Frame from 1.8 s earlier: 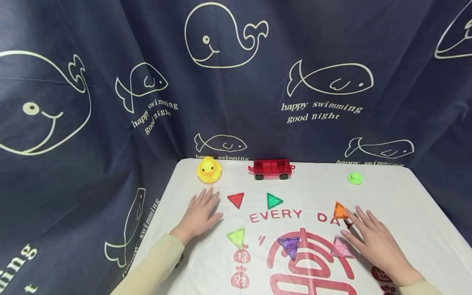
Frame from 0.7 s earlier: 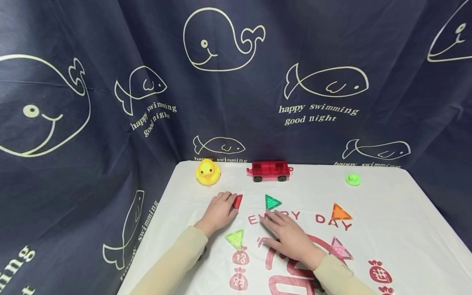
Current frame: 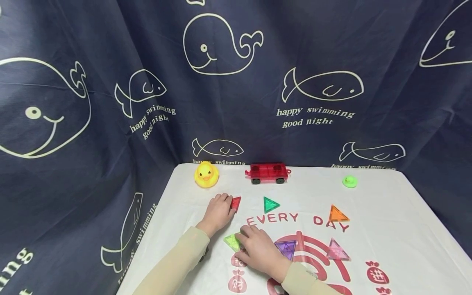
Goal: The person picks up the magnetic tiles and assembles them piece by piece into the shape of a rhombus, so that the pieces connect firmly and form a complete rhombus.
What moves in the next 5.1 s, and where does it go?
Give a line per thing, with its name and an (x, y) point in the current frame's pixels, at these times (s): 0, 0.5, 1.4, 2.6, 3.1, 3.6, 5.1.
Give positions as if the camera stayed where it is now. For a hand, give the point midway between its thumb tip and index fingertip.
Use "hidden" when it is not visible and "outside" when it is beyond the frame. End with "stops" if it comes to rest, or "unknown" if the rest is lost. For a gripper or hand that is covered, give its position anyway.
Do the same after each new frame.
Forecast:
lime green triangular magnetic tile: (233, 241) (233, 241) (234, 236) (235, 224) (236, 221) (236, 218) (238, 214)
left hand: (238, 204) (238, 206) (235, 206) (230, 211) (232, 212) (234, 214) (236, 213)
right hand: (239, 245) (239, 246) (241, 239) (243, 228) (244, 224) (245, 222) (245, 215)

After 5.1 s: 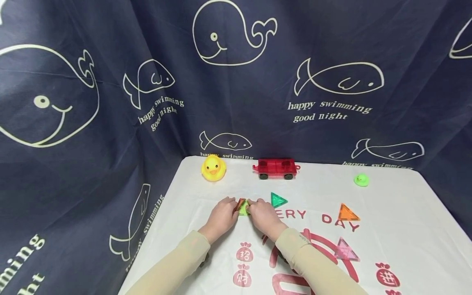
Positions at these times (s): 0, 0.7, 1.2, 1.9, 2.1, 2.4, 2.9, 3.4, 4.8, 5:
dark green triangular magnetic tile: (277, 200) (277, 200) (276, 200) (276, 200) (276, 200) (276, 200) (276, 200) (276, 201) (258, 204) (255, 204)
right hand: (251, 211) (256, 214) (277, 201) (282, 200) (283, 200) (283, 201) (283, 202) (285, 202) (264, 212) (262, 212)

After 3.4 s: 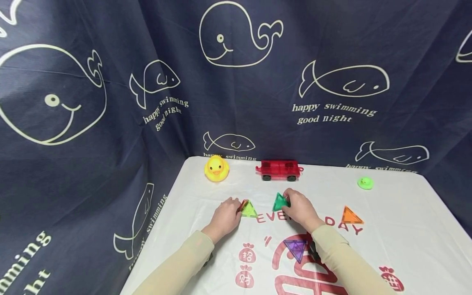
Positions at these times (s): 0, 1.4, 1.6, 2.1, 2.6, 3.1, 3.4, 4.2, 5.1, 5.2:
dark green triangular magnetic tile: (280, 202) (261, 205) (258, 205) (254, 206) stops
left hand: (246, 208) (246, 210) (246, 209) (246, 211) (246, 213) (246, 210) (246, 211) (242, 221) (281, 242) (287, 245)
right hand: (288, 204) (267, 213) (265, 213) (260, 213) (257, 210) (258, 210) (264, 210) (314, 208) (354, 217) (354, 218)

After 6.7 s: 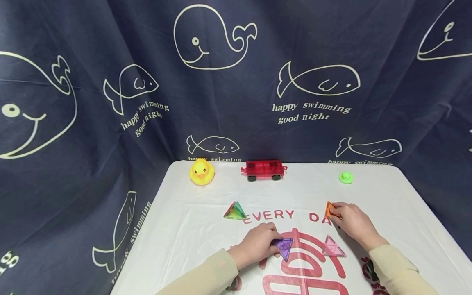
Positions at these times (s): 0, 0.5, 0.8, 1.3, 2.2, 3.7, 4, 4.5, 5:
orange triangular magnetic tile: (330, 210) (330, 210) (330, 210) (329, 210) (322, 213) (295, 218) (291, 218) (285, 218) (282, 218)
purple triangular magnetic tile: (284, 247) (284, 246) (283, 246) (280, 241) (276, 232) (276, 216) stops
left hand: (286, 246) (285, 245) (284, 245) (282, 239) (275, 234) (275, 222) (276, 222) (279, 219) (279, 219)
right hand: (335, 217) (335, 217) (335, 216) (335, 217) (326, 222) (300, 226) (296, 226) (291, 226) (287, 227)

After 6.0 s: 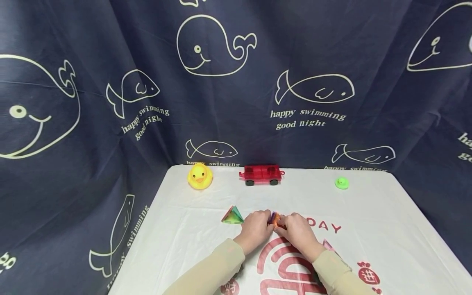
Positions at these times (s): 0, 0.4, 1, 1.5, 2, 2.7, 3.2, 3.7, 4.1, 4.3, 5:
pink triangular magnetic tile: (327, 245) (327, 245) hidden hidden hidden (330, 251) (328, 249) (322, 243) (317, 235) (317, 234) (314, 230)
right hand: (284, 232) (282, 230) (284, 230) (291, 230) (311, 239) (330, 253) (329, 252) (324, 244) (321, 236) (321, 235) (320, 230)

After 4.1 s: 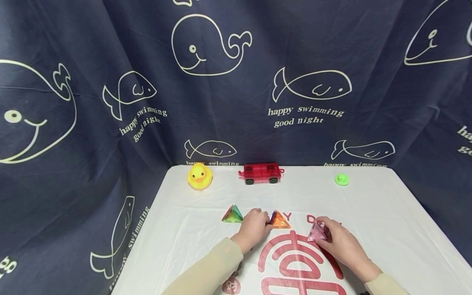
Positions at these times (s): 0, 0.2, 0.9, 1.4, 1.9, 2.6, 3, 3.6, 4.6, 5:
pink triangular magnetic tile: (316, 233) (316, 232) (313, 228) (308, 221) (296, 217) (286, 214) (283, 214) stops
left hand: (276, 226) (276, 226) (276, 226) (276, 226) (276, 226) (276, 226) (276, 225) (276, 226) (272, 227) (266, 220)
right hand: (321, 234) (321, 232) (320, 227) (315, 225) (302, 222) (293, 217) (290, 219) (288, 218) (288, 220) (293, 217)

